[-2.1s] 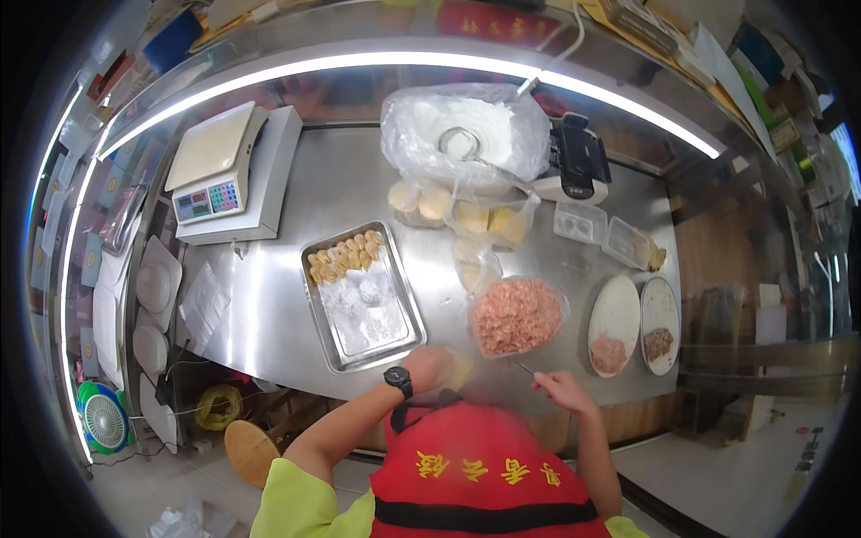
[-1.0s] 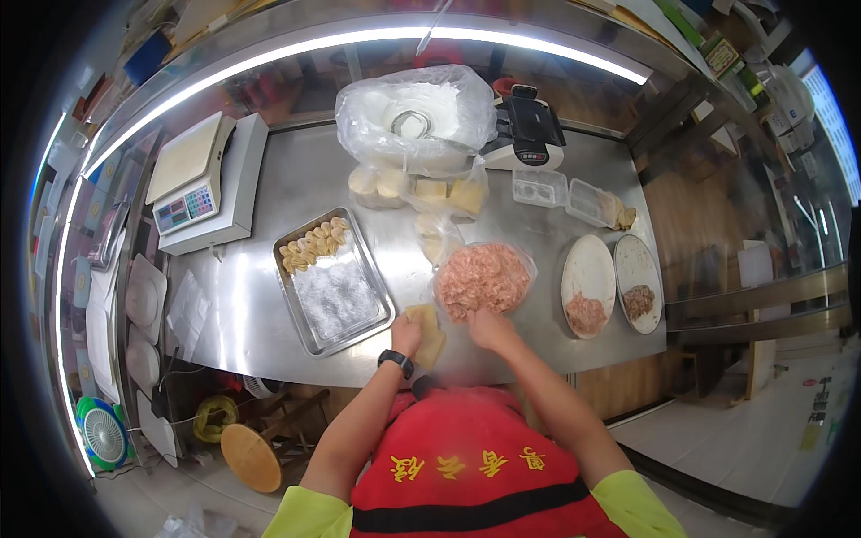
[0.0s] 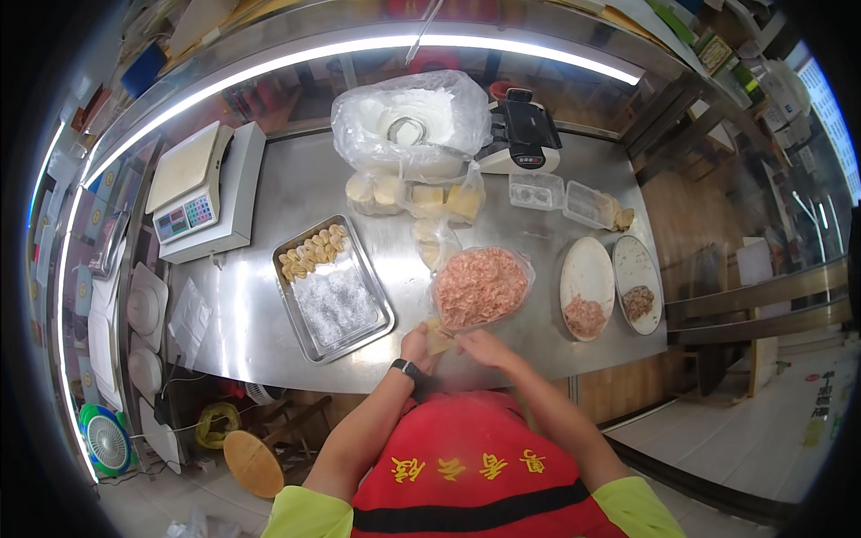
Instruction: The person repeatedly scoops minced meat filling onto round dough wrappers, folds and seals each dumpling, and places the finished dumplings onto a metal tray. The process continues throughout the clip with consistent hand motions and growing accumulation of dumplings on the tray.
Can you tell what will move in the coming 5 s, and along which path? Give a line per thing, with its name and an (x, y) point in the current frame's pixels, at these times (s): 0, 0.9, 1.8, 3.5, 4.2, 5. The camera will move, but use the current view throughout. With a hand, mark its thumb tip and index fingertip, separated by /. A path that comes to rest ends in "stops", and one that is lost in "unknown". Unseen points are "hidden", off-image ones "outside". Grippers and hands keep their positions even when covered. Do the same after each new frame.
metal filling spatula: (455, 336) (454, 326) (451, 348) (448, 338) (460, 338) (498, 359)
yellow dumpling wrapper: (439, 338) (445, 326) (423, 327) (444, 323) (435, 343) hidden
left hand: (424, 322)/(442, 321) (432, 309)/(443, 312) (405, 312)/(423, 313) (425, 316)/(441, 320) (442, 337)/(439, 338) (360, 262)/(351, 243)
right hand: (458, 337)/(463, 350) (453, 324)/(458, 336) (453, 347)/(459, 354) (454, 341)/(465, 349) (469, 340)/(481, 347) (505, 361)/(507, 376)

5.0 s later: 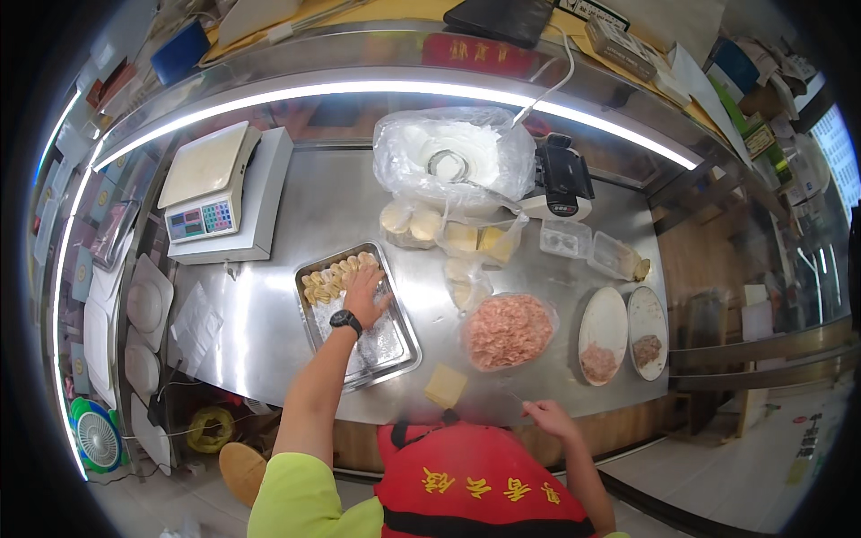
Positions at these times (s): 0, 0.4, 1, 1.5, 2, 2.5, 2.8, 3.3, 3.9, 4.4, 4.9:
metal filling spatula: (518, 401) (507, 390) (501, 363) (489, 368) (476, 365) (473, 377) (464, 383) (479, 366) (468, 370) (458, 375) (461, 378)
yellow dumpling wrapper: (445, 386) (450, 383) (442, 368) (462, 372) (468, 371) (456, 379) (456, 370) (457, 369) (460, 372) (453, 366) (452, 364)
left hand: (389, 294)/(382, 274) (445, 395)/(443, 388) (426, 359)/(436, 359) (456, 359)/(463, 365) (455, 352)/(464, 356) (440, 364)/(459, 364) (437, 360)/(456, 358) (446, 350)/(459, 357) (448, 352)/(464, 354) (434, 354)/(452, 353) (432, 353)/(448, 353)
right hand: (525, 403)/(524, 416) (515, 396)/(513, 408) (504, 368)/(506, 377) (501, 371)/(501, 376) (487, 368)/(487, 373) (482, 377)/(480, 392) (469, 392)/(478, 396) (487, 360)/(487, 377) (475, 367)/(473, 387) (463, 382)/(471, 385) (468, 387)/(477, 391)

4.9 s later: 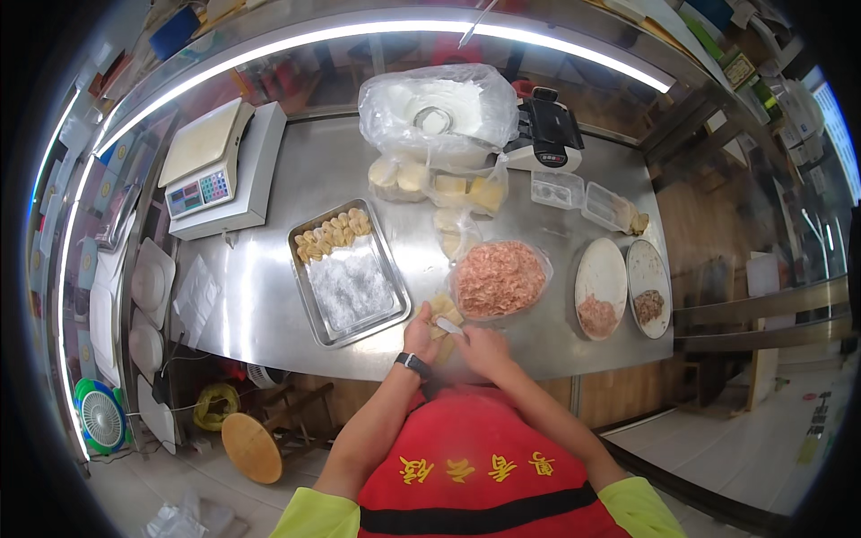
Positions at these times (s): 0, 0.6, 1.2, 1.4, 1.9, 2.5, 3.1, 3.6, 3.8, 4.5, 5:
metal filling spatula: (451, 327) (471, 320) (454, 329) (484, 340) (458, 326) (482, 335) (506, 343) (501, 339) (499, 337) (535, 292) (521, 297)
yellow dumpling wrapper: (443, 315) (452, 324) (450, 320) (444, 317) (452, 316) (448, 338) hidden hidden hidden hidden hidden
yellow dumpling wrapper: hidden hidden hidden hidden hidden hidden (436, 337) (436, 337) (436, 337) (442, 334) (437, 317)
left hand: (423, 304)/(439, 304) (440, 308)/(455, 313) (430, 309)/(447, 307) (426, 305)/(443, 303) (420, 302)/(450, 304) (454, 342)/(451, 337) (365, 254)/(362, 279) (368, 225)/(359, 205) (374, 243)/(367, 223) (440, 345)/(436, 344) (425, 307)/(434, 304)
right hand: (458, 336)/(468, 342) (478, 314)/(481, 335) (461, 339)/(469, 343) (471, 340)/(478, 347) (464, 330)/(473, 338) (454, 344)/(468, 344) (517, 350)/(519, 365) (510, 341)/(511, 359) (508, 342)/(508, 358) (544, 297)/(541, 312) (528, 296)/(521, 315)

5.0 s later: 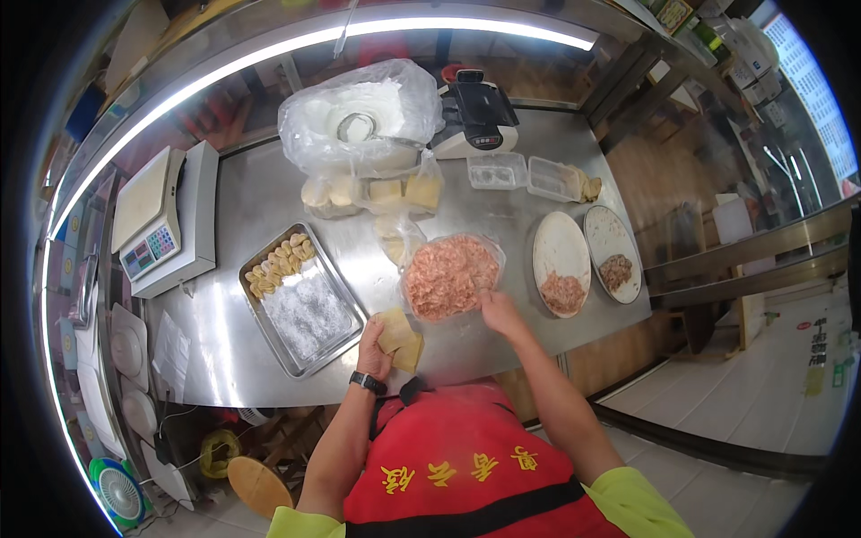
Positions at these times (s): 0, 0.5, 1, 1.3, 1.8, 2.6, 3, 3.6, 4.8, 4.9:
metal filling spatula: (478, 289) (444, 303) (443, 318) (440, 313) (467, 278) (471, 284) (443, 285) (464, 283) (432, 305) (430, 305)
yellow dumpling wrapper: (393, 330) (405, 316) (411, 304) (418, 299) (414, 292) (422, 292) (426, 291) (419, 292) (426, 297) (425, 300)
left hand: (380, 321)/(388, 315) (385, 301)/(402, 300) (393, 293)/(411, 290) (405, 291)/(418, 292) (393, 281)/(411, 277) unknown
right hand: (484, 287)/(482, 307) (451, 304)/(444, 326) (449, 326)/(457, 325) (446, 321)/(456, 321) (470, 287)/(478, 284) (471, 290)/(478, 288) (450, 293)/(463, 295) (469, 292)/(476, 297) (438, 312)/(449, 316) (437, 310)/(450, 314)

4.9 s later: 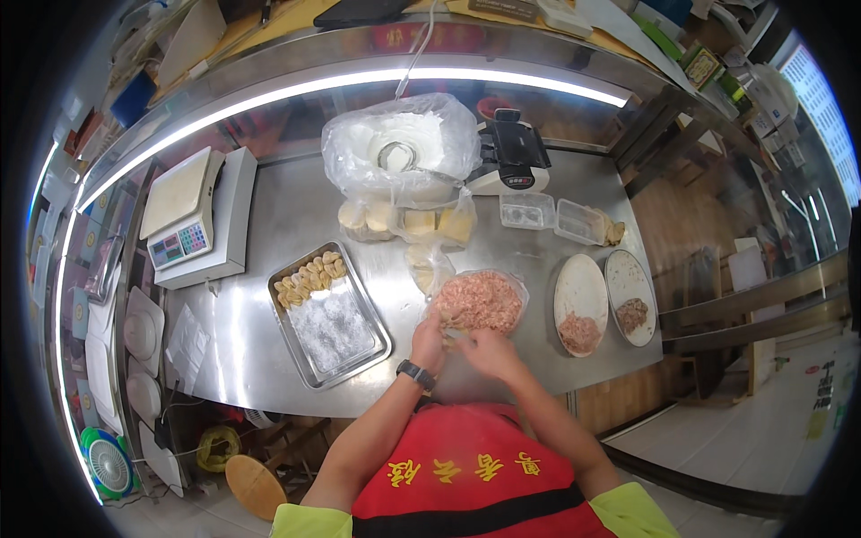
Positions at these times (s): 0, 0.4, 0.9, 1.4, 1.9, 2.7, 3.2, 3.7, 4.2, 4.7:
metal filling spatula: (455, 335) (451, 344) (470, 351) (488, 358) (472, 362) (487, 351) (483, 327) (471, 332) (459, 337) (447, 341)
yellow dumpling wrapper: (451, 330) (443, 331) (442, 338) (376, 339) (297, 296) (289, 315) stops
yellow dumpling wrapper: hidden hidden hidden (420, 372) (420, 372) (430, 367) (427, 367) (418, 349) (440, 348) (437, 351)
left hand: (434, 308)/(455, 310) (456, 346)/(456, 330) (446, 346)/(446, 337) (367, 319)/(375, 334) (303, 292)/(295, 305) (432, 380)/(429, 376) (422, 366)/(421, 368) (410, 333)/(421, 336) (421, 324)/(439, 330) (418, 326)/(438, 327)
right hand: (461, 340)/(472, 345) (461, 346)/(474, 355) (447, 347)/(463, 352) (493, 358)/(502, 371) (477, 365)/(486, 379) (496, 356)/(493, 373) (485, 332)/(491, 342) (460, 328)/(468, 340) (455, 333)/(460, 338) (450, 342)/(458, 351)

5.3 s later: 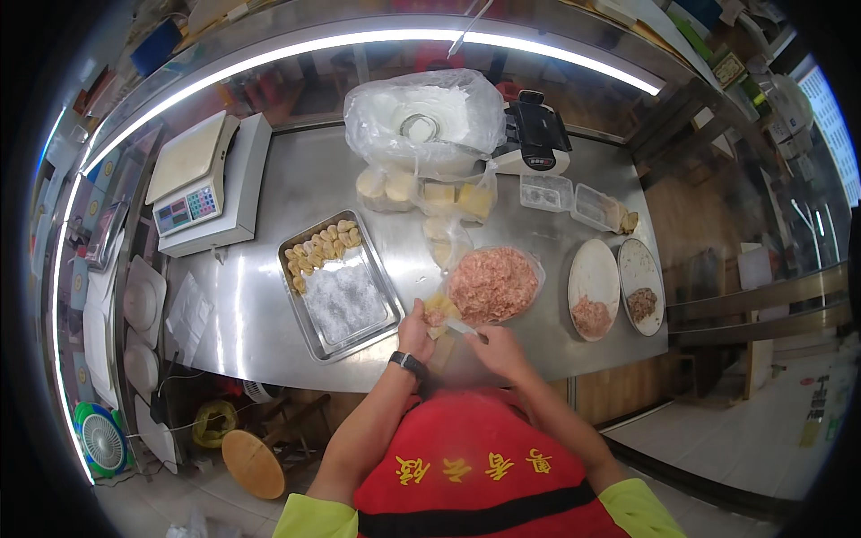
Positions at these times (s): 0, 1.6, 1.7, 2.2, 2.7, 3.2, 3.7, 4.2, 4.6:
metal filling spatula: (464, 328) (460, 308) (461, 308) (455, 321) (456, 328) (474, 328) (490, 328) (505, 327) (504, 331)
yellow dumpling wrapper: (439, 312) (458, 295) (459, 294) (454, 311) (444, 334) (393, 314) (347, 295) (309, 278) (309, 278)
left hand: (418, 299)/(438, 300) (437, 283)/(458, 286) (440, 282)/(460, 286) (457, 322)/(458, 312) (446, 330)/(450, 325) (353, 280)/(355, 296) (330, 293)/(321, 281) (437, 353)/(434, 351) (431, 348)/(426, 347)
right hand: (468, 336)/(476, 339) (467, 316)/(474, 320) (467, 316)/(474, 320) (463, 323)/(473, 339) (469, 329)/(483, 346) (495, 345)/(503, 367) (492, 338)/(494, 361) (511, 328)/(507, 345) (513, 336)/(506, 351)

